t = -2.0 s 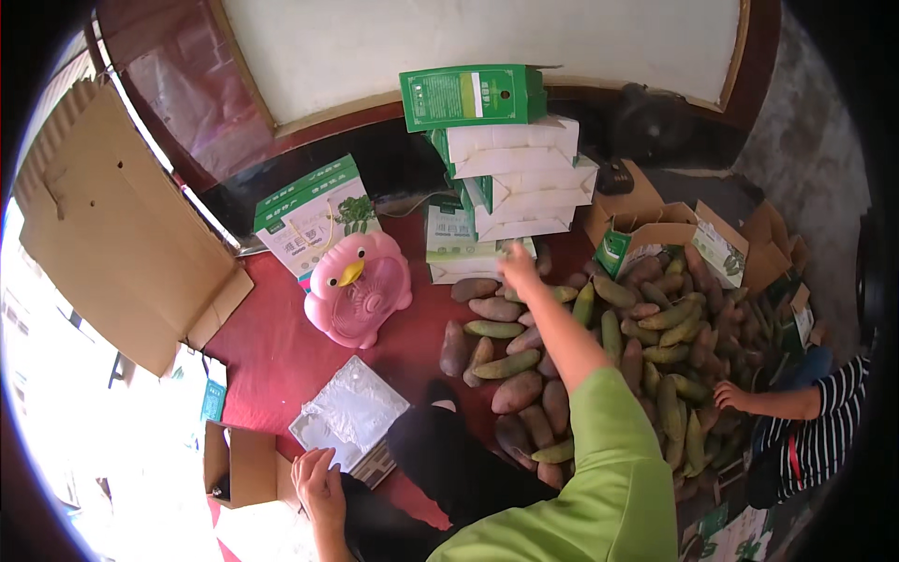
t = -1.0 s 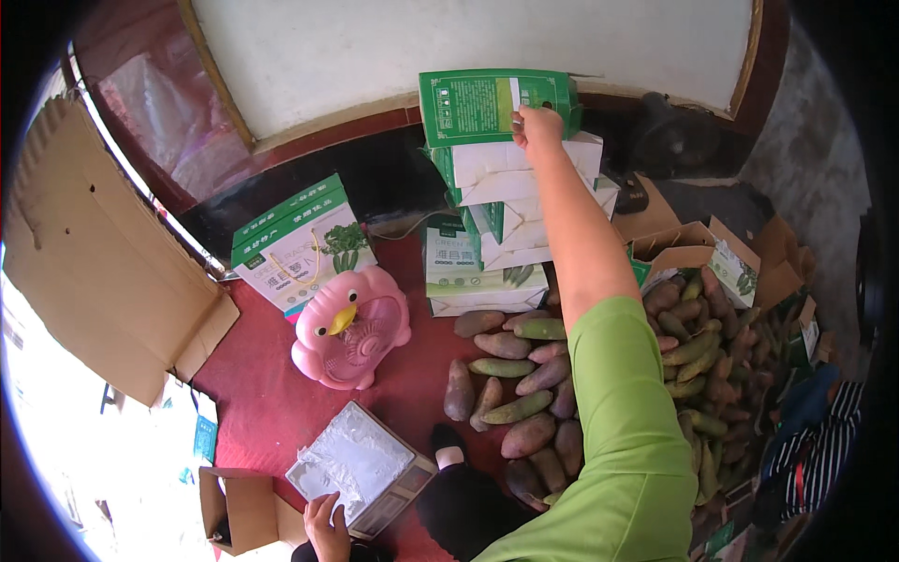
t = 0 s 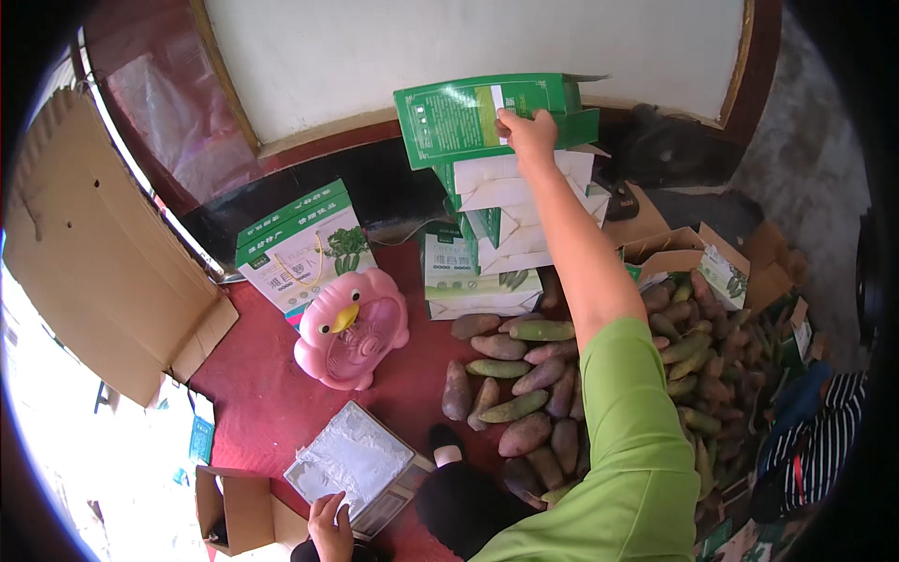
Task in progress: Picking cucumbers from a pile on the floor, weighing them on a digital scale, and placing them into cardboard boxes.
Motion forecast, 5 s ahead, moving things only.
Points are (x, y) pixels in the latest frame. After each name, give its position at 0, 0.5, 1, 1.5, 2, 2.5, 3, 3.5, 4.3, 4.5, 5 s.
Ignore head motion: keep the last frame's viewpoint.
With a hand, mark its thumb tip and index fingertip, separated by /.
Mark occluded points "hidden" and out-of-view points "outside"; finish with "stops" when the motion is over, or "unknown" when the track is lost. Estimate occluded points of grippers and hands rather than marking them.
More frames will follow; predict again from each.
green and white cardboard box: (489, 119) (464, 138) (251, 354) (272, 479) (297, 470) (298, 484) (317, 472) stops
green cucumber: hidden hidden hidden hidden hidden hidden hidden (572, 450) (572, 450) (572, 450) (537, 419)
left hand: (347, 510)/(344, 497) (334, 535)/(329, 525) (293, 550)/(276, 539) outside (294, 548)/(293, 542) (302, 536)/(301, 525) (291, 533)/(291, 521) (295, 532)/(292, 519) (291, 530)/(287, 522) (290, 532)/(285, 526) (291, 538)/(288, 530)
right hand: (502, 112)/(512, 112) (522, 193)/(549, 149) (406, 429)/(400, 418) (392, 455)/(372, 457) (387, 419)/(365, 405) (324, 462)/(309, 444) (365, 411)/(358, 398) (488, 457)/(485, 451) (560, 449)/(561, 440) (560, 428)/(566, 411) (542, 421)/(557, 400)

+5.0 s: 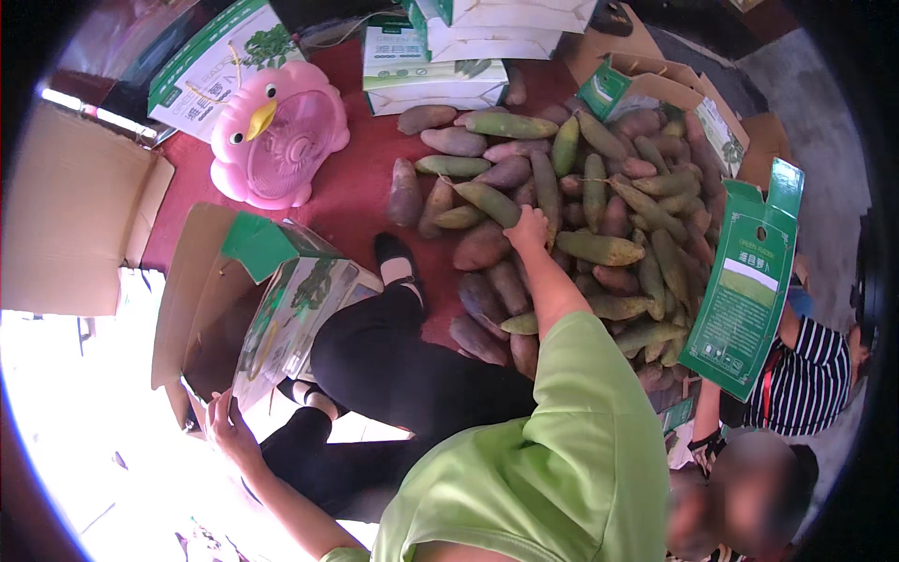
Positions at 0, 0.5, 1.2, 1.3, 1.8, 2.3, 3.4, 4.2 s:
green and white cardboard box: (253, 306) (232, 317) (226, 323) (225, 322) (250, 320) (250, 314) (233, 326) (229, 326)
green cucumber: (489, 202) (274, 366) hidden hidden hidden hidden hidden hidden
green cucumber: (621, 305) (621, 305) (621, 305) (621, 305) (621, 305) (621, 305) (571, 223) (221, 357)
right hand: (506, 232)/(524, 209) (488, 241)/(490, 240) (253, 336)/(237, 310) (259, 326)/(245, 309) (412, 274)/(410, 260) (568, 310)/(570, 313) (559, 239)/(581, 206) (222, 338)/(212, 299)

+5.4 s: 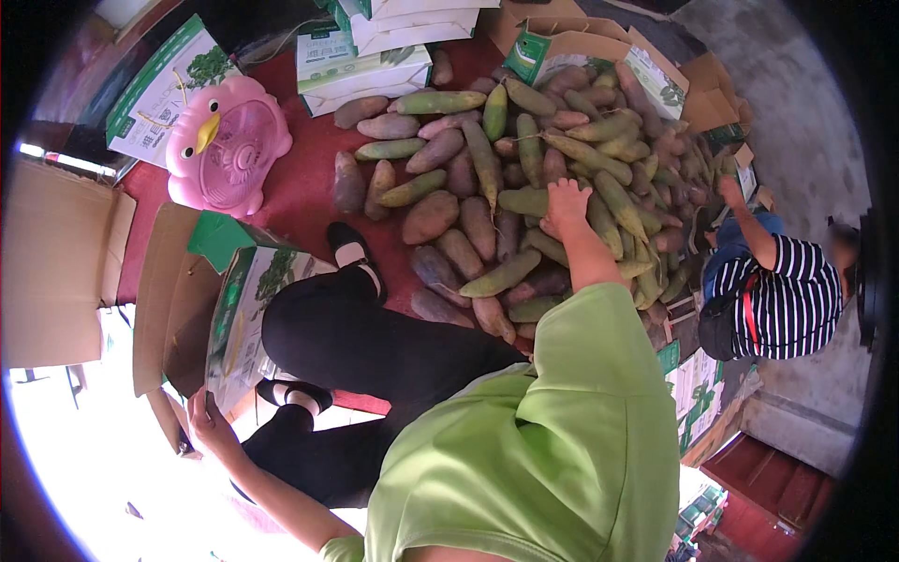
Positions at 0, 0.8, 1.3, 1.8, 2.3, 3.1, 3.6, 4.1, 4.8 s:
green and white cardboard box: (218, 306) (198, 322) (195, 337) (214, 306) (211, 311) (216, 309) (198, 320) (190, 327) (187, 332)
thick green cucumber: (534, 201) (436, 158) (178, 344) hidden hidden hidden hidden hidden hidden
green cucumber: (627, 270) (627, 270) (627, 270) (627, 270) (627, 270) (601, 284) (553, 243) (219, 221) hidden
right hand: (551, 222)/(555, 190) (488, 180)/(480, 134) (202, 303)/(180, 295) (298, 237)/(291, 218) (549, 288)/(544, 277) (604, 279)/(600, 271) (586, 243)/(573, 224) (282, 174)/(221, 164) (209, 319)/(202, 311)

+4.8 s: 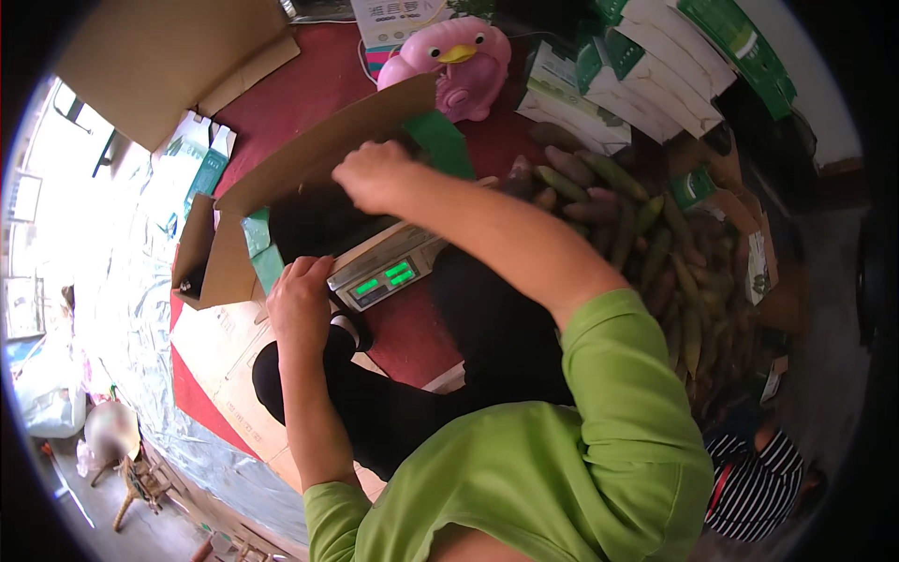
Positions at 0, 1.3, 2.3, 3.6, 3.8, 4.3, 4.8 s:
green and white cardboard box: (344, 190) (338, 210) (366, 188) (367, 187) (359, 189) (350, 190) (347, 207)
green cucumber: (581, 341) (581, 341) (581, 341) (586, 344) (574, 328) (604, 186) (329, 155)
left hand: (322, 276)/(331, 260) (340, 281)/(343, 266) (309, 267)/(310, 253) (314, 263)/(314, 247) (322, 270)/(322, 256) (336, 272)/(334, 259) (333, 263)/(329, 248)
right hand: (363, 196)/(358, 184) (430, 179)/(425, 177) (557, 167)/(553, 142) (551, 343)/(552, 334) (566, 338)/(569, 317) (614, 198)/(622, 167) (337, 166)/(315, 113)

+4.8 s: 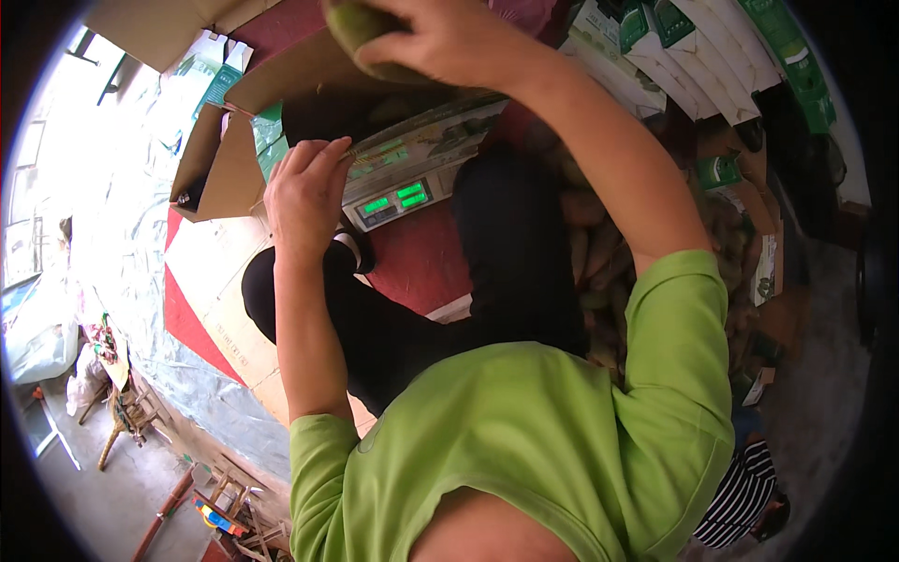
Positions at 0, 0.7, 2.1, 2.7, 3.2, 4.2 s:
green and white cardboard box: (372, 105) (399, 97) (389, 87) (376, 93) (376, 102) (382, 95)
green cucumber: (588, 177) (588, 177) hidden (635, 110) (407, 49) hidden
left hand: (349, 161)/(348, 143) (314, 151)/(315, 133) (335, 154)/(330, 139) (345, 164)/(336, 156) (338, 154)/(332, 147) (296, 147)/(302, 133)
right hand: (375, 48)/outside (612, 160)/(615, 144) (589, 180)/(586, 169) (682, 130)/(693, 125) (525, 9)/outside (559, 289)/(563, 283)

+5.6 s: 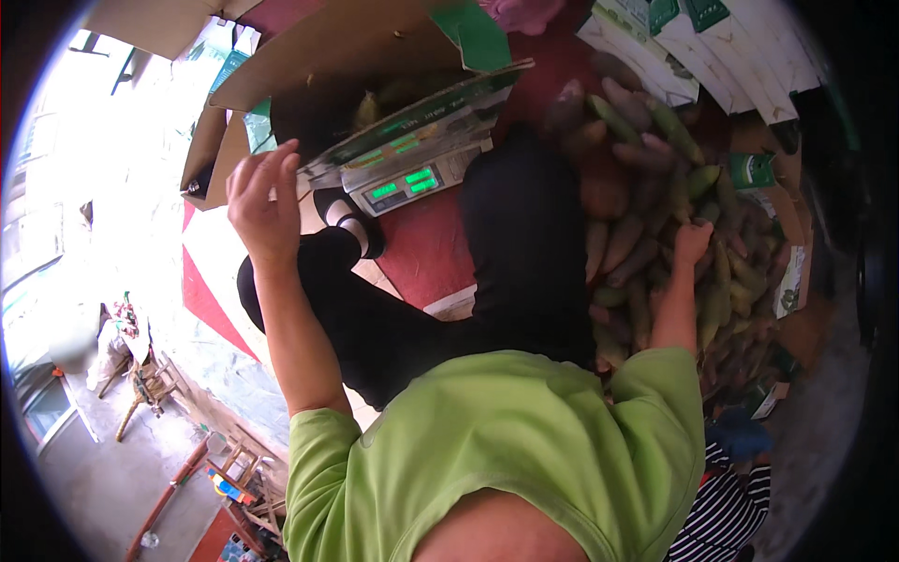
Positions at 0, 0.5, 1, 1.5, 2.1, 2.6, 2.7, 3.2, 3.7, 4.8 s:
tapered green cucumber: (680, 194) (670, 141) outside hidden hidden hidden hidden hidden hidden hidden
tapered green cucumber: (683, 325) (683, 325) (683, 325) (683, 325) (683, 325) (683, 325) (683, 325) (683, 325) (681, 352) (687, 160)
left hand: (294, 156)/(293, 145) (327, 160)/(321, 154) (326, 159)/(321, 153) (294, 152)/(291, 143) (272, 148)/(273, 138) (259, 149)/(270, 135) (258, 148)/(268, 135) (255, 140)/(264, 127) (251, 141)/(259, 129) (288, 152)/(287, 145)
right hand: (688, 217)/(698, 220) (743, 130)/(752, 124) unknown

